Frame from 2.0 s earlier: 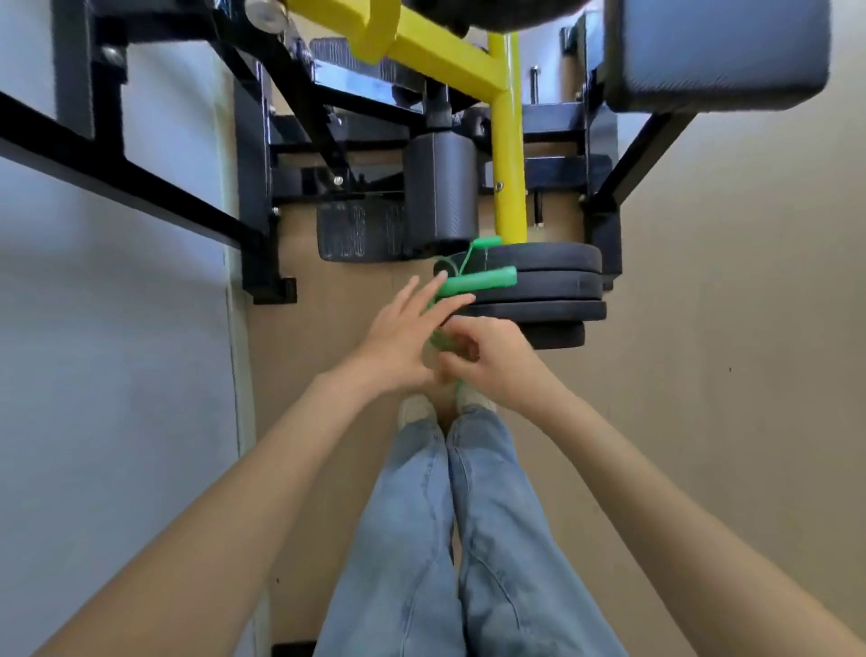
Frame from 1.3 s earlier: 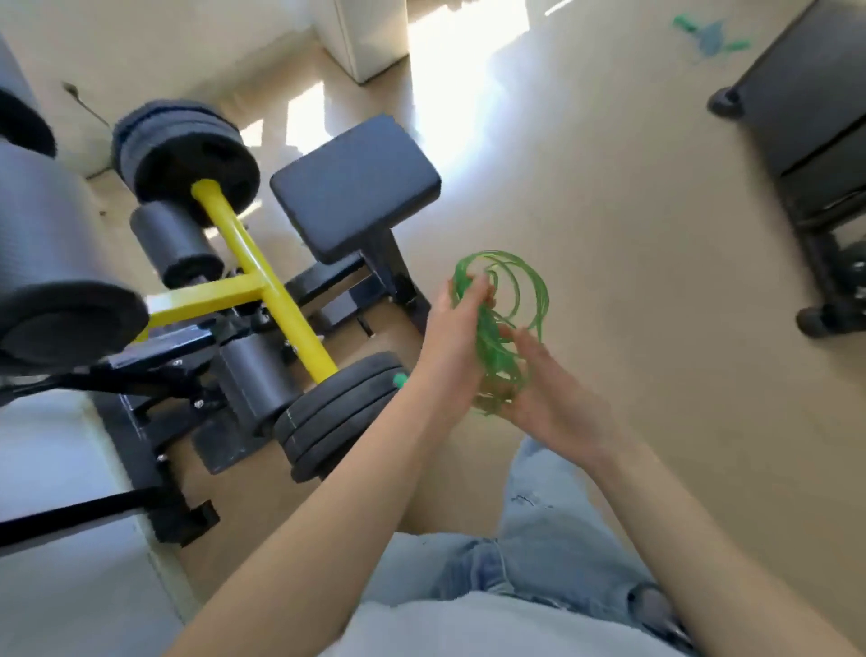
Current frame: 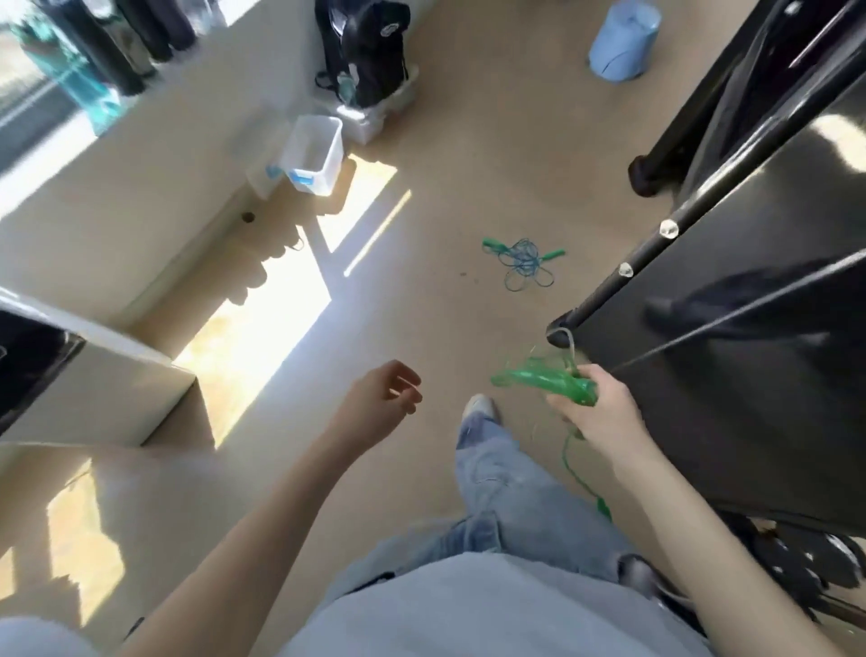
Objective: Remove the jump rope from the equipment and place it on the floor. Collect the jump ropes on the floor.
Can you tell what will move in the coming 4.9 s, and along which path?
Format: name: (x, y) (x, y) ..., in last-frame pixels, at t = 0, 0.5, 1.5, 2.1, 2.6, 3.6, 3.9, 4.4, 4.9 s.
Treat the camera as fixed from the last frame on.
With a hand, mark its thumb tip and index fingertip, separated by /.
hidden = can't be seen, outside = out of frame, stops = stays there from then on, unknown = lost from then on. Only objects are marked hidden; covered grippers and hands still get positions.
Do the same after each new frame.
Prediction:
green jump rope: (555, 379) (453, 265) (441, 297) (468, 148) (506, 55) (517, 37) stops
thin blue jump rope with green handles: (524, 261) (524, 261) (503, 213) outside outside (530, 52) stops
left hand: (413, 383)/(419, 380) (464, 104)/(459, 115) (466, 203)/(469, 195) outside outside outside outside outside (760, 72)/(780, 73)
right hand: (543, 398)/(554, 385) (456, 129)/(460, 104) (496, 222)/(493, 221) outside outside outside outside outside (757, 89)/(769, 107)

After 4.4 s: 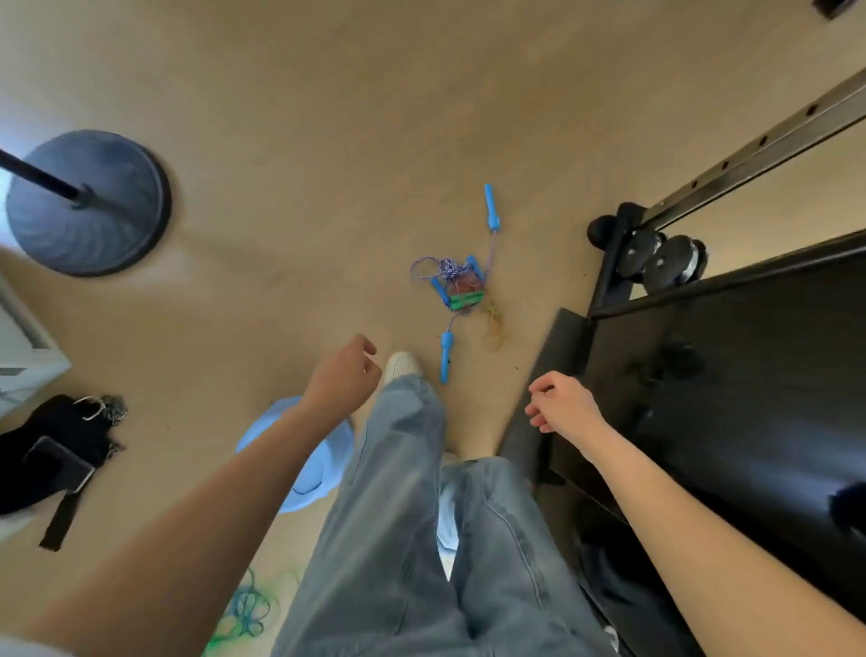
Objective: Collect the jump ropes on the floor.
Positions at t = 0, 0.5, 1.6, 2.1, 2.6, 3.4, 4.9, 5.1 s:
green jump rope: (227, 631) (227, 631) (227, 631) (227, 631) (227, 631) (227, 631) outside outside
blue and white striped jump rope: (448, 271) (447, 272) (264, 421) outside outside outside outside outside
red jump rope with green handles: (464, 289) (465, 289) (211, 330) outside outside outside (99, 653) (99, 653)
yellow jump rope with blue handles: (492, 322) hidden (368, 440) outside outside outside (128, 653) (128, 653)
left hand: (368, 366)/(371, 354) (441, 294)/(453, 267) (268, 427)/(70, 319) outside outside outside (238, 610)/(235, 620) (217, 651)/(212, 655)
right hand: (535, 394)/(527, 392) (457, 299)/(479, 284) (215, 347)/(178, 306) outside outside outside (148, 626)/(147, 630) (162, 644)/outside

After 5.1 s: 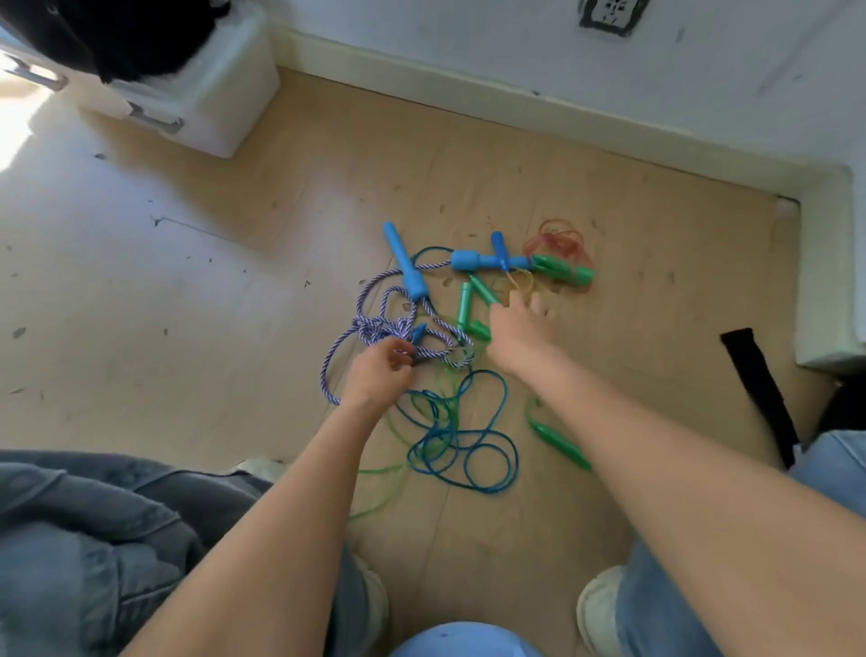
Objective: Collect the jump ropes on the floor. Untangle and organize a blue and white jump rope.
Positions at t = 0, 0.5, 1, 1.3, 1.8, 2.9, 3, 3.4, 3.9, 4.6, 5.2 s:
thin blue jump rope with green handles: (461, 436) (482, 429) (488, 316) (504, 381) stops
blue and white striped jump rope: (390, 328) (454, 304) (581, 173) (620, 90) (644, 91) (715, 35) (701, 85) (722, 84) (680, 140) (720, 103) (672, 184)
left hand: (406, 371)/(411, 356) (472, 352)/(465, 332) (502, 201)/(524, 191) (597, 69)/(577, 97) (629, 40)/(653, 12) outside outside outside (625, 40)/(606, 52) outside outside/(633, 18)
right hand: (500, 337)/(497, 307) (493, 322)/(476, 301) (613, 151)/(617, 167) (648, 87)/outside (675, 102)/(679, 67) outside (743, 58)/(717, 70) outside (750, 106)/(737, 55) outside outside/(735, 50)

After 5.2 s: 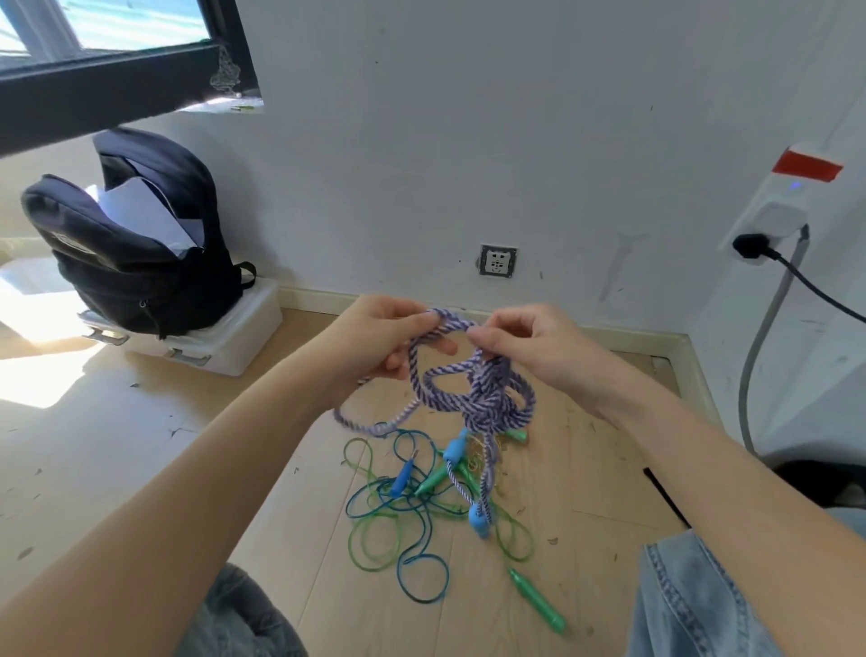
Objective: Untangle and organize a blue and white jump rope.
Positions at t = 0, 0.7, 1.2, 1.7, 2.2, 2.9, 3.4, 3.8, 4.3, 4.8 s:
blue and white striped jump rope: (484, 390) (483, 376) (478, 380) (490, 358) (467, 375) (511, 338) (505, 374) (499, 375) (512, 389) (500, 388)
left hand: (432, 320)/(444, 334) (369, 340)/(354, 320) (471, 348)/(480, 346) (457, 348)/(459, 355) (418, 319)/(415, 322) (395, 394)/(440, 389) (486, 369)/(491, 375) (375, 277)/(382, 285) (364, 307)/(376, 308) (451, 319)/(452, 350)
right hand: (464, 326)/(471, 352) (530, 281)/(521, 279) (496, 310)/(487, 325) (495, 333)/(487, 334) (495, 338)/(491, 330) (519, 302)/(506, 294) (494, 324)/(479, 323) (502, 347)/(496, 344) (498, 354)/(494, 355) (481, 348)/(464, 335)

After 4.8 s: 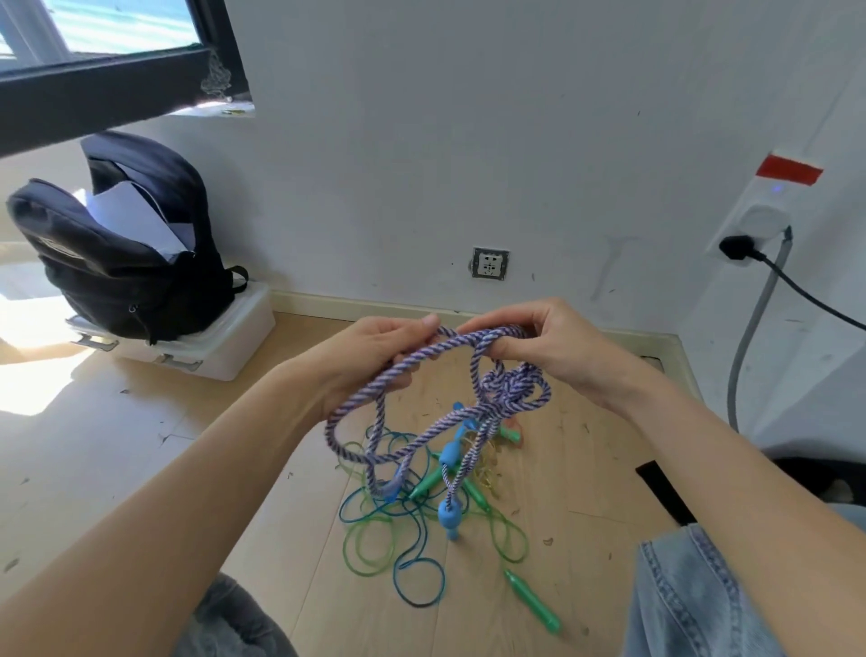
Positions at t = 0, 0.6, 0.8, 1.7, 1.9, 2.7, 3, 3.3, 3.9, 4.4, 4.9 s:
blue and white striped jump rope: (494, 389) (497, 383) (476, 404) (437, 404) (461, 431) (454, 468) (468, 479) (460, 482) (423, 467) (435, 467) (432, 441)
left hand: (444, 321)/(446, 351) (453, 333)/(461, 356) (390, 291)/(391, 311) (410, 306)/(419, 312) (462, 373)/(456, 339) (475, 345)/(462, 369) (481, 406)/(472, 387) (477, 401)/(451, 432) (443, 406)/(418, 437) (456, 403)/(440, 430) (457, 423)/(458, 414)
right hand: (474, 349)/(458, 337) (500, 329)/(505, 327) (487, 372)/(502, 381) (459, 334)/(462, 346) (476, 295)/(478, 310) (449, 412)/(447, 392) (470, 319)/(473, 331) (508, 317)/(502, 324) (523, 346)/(514, 340) (524, 333)/(516, 331) (519, 335)/(513, 341)

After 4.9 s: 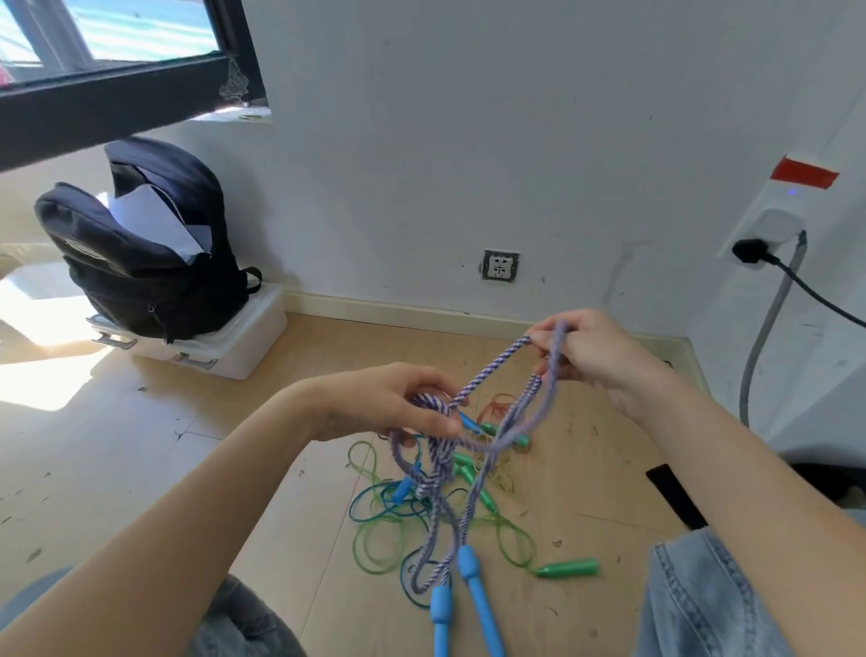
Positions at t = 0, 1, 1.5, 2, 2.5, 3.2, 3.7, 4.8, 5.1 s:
blue and white striped jump rope: (444, 440) (453, 396) (456, 377) (468, 369) (485, 369) (483, 374) (509, 384) (490, 388) (482, 388)
left hand: (469, 423)/(469, 414) (454, 362)/(449, 372) (447, 336)/(458, 352) (445, 340)/(450, 335) (434, 324)/(444, 329) (442, 361)/(441, 363) (503, 403)/(477, 392) (470, 387)/(481, 353) (423, 371)/(424, 382)
right hand: (529, 337)/(524, 343) (461, 378)/(471, 379) (469, 375)/(472, 377) (481, 379)/(490, 377) (515, 351)/(526, 347) (488, 362)/(497, 360) (487, 353)/(494, 353) (479, 342)/(489, 346) (494, 339)/(503, 346)

